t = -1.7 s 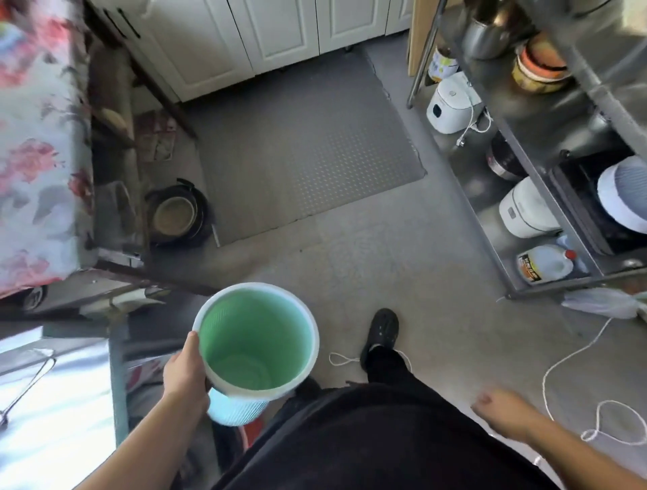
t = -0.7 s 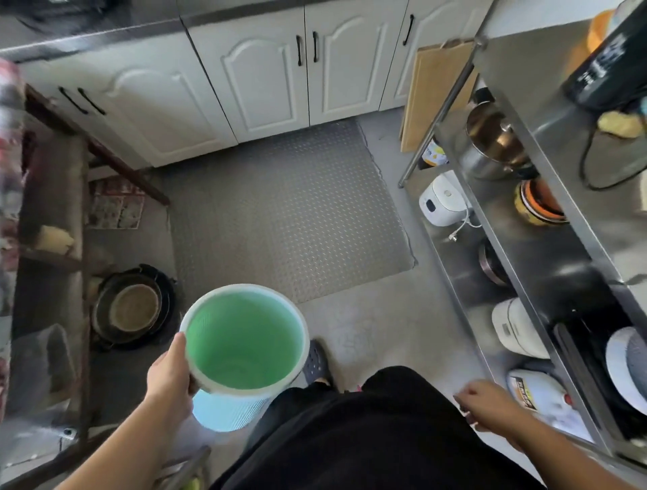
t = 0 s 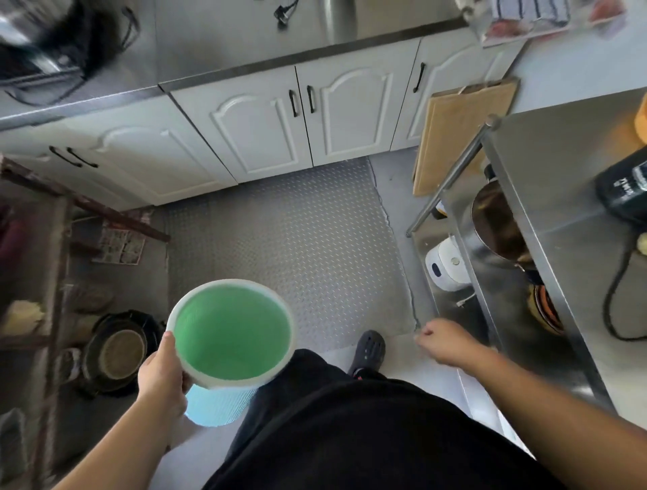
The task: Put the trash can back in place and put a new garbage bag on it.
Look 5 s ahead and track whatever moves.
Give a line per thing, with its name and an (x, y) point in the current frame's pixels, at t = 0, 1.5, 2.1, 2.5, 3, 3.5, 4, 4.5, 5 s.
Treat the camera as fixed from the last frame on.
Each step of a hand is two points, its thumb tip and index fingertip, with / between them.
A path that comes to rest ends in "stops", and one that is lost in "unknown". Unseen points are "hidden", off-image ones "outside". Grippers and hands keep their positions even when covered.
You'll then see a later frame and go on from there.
green trash can: (228, 346) (362, 189) (361, 200) stops
left hand: (174, 335)/(182, 353) (334, 184)/(340, 185) (334, 195)/(338, 198) (328, 213)/(327, 216) (341, 176)/(335, 187) (304, 193)/(298, 195) (329, 187)/(328, 185) (440, 358)/(430, 357) (469, 401)/(456, 397)
right hand: (418, 338)/(429, 348) (364, 239)/(367, 241) (362, 234)/(365, 238) (366, 230)/(367, 236) (389, 199)/(392, 210) (394, 241)/(394, 257) (436, 353)/(441, 353) outside outside

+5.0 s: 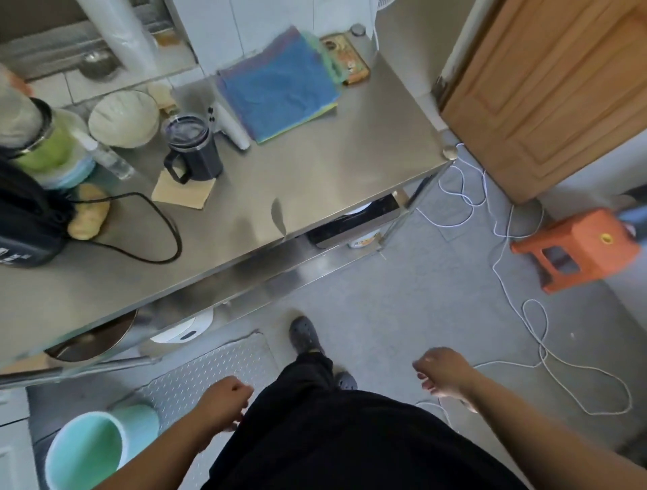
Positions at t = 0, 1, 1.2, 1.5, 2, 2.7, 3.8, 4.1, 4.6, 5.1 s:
blue garbage bag: (278, 86) (278, 86) (278, 86) (279, 83) (271, 80) (291, 98) (304, 322) (325, 343) (251, 360) (118, 431)
left hand: (247, 390)/(247, 401) (311, 254)/(311, 262) (333, 244)/(334, 252) (335, 245)/(336, 251) (316, 257)/(320, 267) (322, 276)/(329, 283) (424, 463)/(437, 464) outside outside outside
right hand: (424, 380)/(420, 382) (382, 143)/(391, 147) (338, 93)/(344, 90) (319, 99)/(326, 96) (299, 79)/(301, 86) (326, 96)/(319, 85) (335, 320)/(339, 317) (340, 329)/(344, 330) (267, 340)/(270, 345) (97, 452)/(100, 446)

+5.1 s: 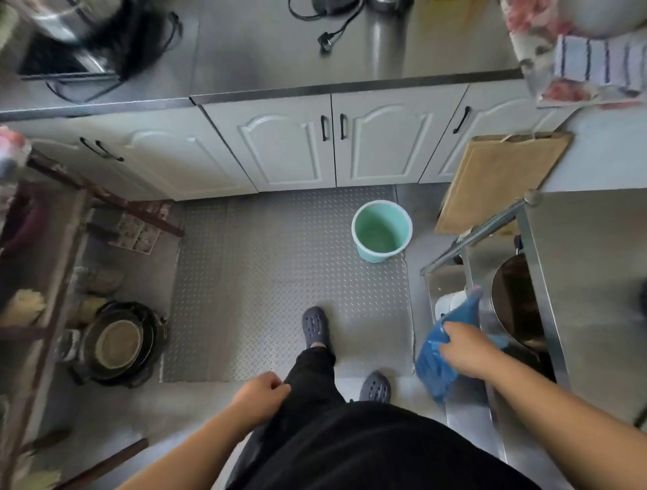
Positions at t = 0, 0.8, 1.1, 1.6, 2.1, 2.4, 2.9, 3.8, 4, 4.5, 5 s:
blue garbage bag: (443, 349) (430, 258) (436, 191) (396, 147) (400, 139) (395, 130) (393, 110) (399, 110) (398, 109) (398, 115) (392, 127)
left hand: (286, 389)/(283, 400) (299, 228)/(295, 237) (334, 213)/(328, 219) (420, 93)/(407, 125) (381, 130)/(390, 134) (362, 98)/(375, 100) (366, 80)/(379, 86) (388, 111)/(386, 122) (399, 93)/(393, 66) (353, 88)/(356, 90) (329, 84)/(333, 82)
right hand: (441, 343)/(438, 335) (456, 286)/(450, 285) (444, 219)/(446, 219) (409, 171)/(403, 169) (405, 144)/(405, 168) (436, 179)/(433, 180) (456, 178)/(456, 205) (405, 105)/(408, 112) (389, 98)/(393, 108) (439, 119)/(435, 119) (462, 176)/(466, 185)

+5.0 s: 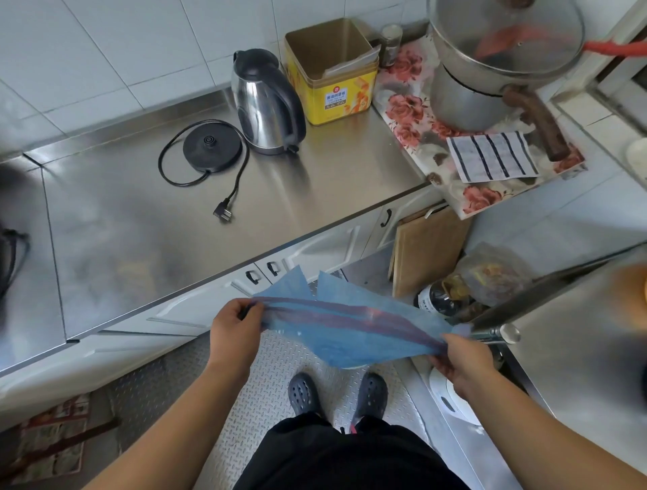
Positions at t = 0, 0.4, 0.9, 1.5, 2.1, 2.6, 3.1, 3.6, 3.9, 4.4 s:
blue garbage bag: (349, 325) (321, 339) (311, 333) (344, 340) (353, 347) (342, 378) (354, 350) (352, 324) (351, 343) (345, 337)
left hand: (256, 304)/(262, 303) (296, 307)/(307, 305) (303, 283)/(288, 257) (359, 338)/(375, 346) (326, 343)/(329, 348) (300, 381)/(290, 378) (310, 351)/(308, 353) (325, 332)/(321, 332) (325, 347)/(324, 350) (316, 333)/(315, 338)
right hand: (437, 339)/(443, 340) (366, 351)/(358, 314) (344, 349)/(360, 353) (342, 364)/(339, 358) (362, 357)/(375, 351) (389, 375)/(394, 375) (407, 353)/(398, 351) (388, 338)/(382, 330) (382, 359)/(379, 362) (376, 342)/(376, 347)

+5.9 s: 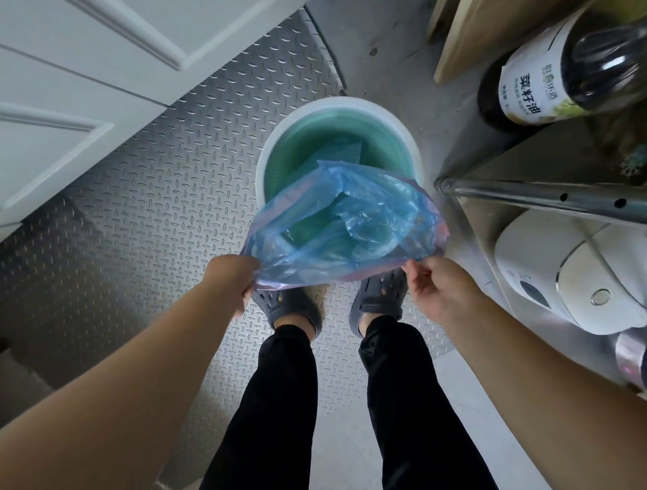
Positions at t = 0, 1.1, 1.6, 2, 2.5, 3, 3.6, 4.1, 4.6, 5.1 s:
blue garbage bag: (344, 224) (341, 201) (341, 185) (342, 180) (342, 187) (341, 192) (344, 188) (338, 175) (338, 189) (339, 173)
left hand: (257, 272)/(256, 276) (261, 186)/(247, 164) (262, 131)/(269, 136) (268, 116)/(273, 124) (269, 177)/(265, 175) (259, 219)/(268, 216) (257, 226)/(259, 219) (328, 217)/(337, 201) (303, 176)/(311, 188) (330, 196)/(333, 188)
right hand: (407, 270)/(415, 247) (409, 170)/(414, 149) (403, 110)/(401, 111) (390, 91)/(386, 99) (408, 109)/(405, 130) (411, 172)/(401, 166) (413, 165)/(404, 169) (336, 203)/(327, 209) (329, 169)/(329, 167) (334, 202)/(339, 205)

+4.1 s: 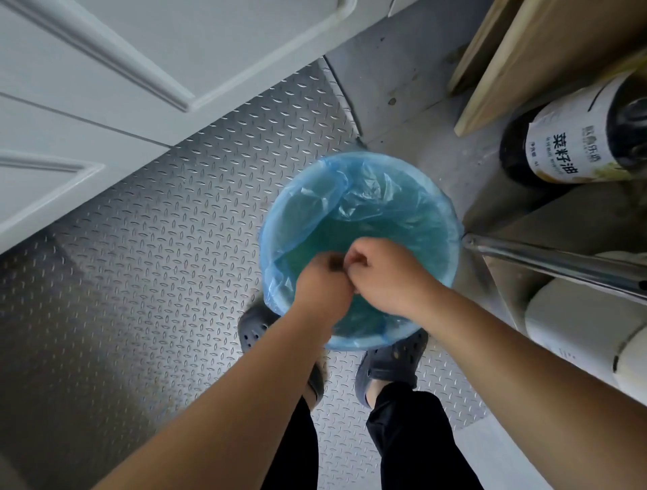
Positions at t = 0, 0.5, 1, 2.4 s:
blue garbage bag: (358, 232) (355, 245) (358, 229) (356, 240)
left hand: (344, 279)/(354, 261) (316, 229)/(324, 242) (347, 256)/(351, 246) (343, 350)/(345, 337)
right hand: (356, 266)/(344, 272) (346, 223)/(345, 220) (351, 261)/(355, 263) (435, 311)/(433, 298)

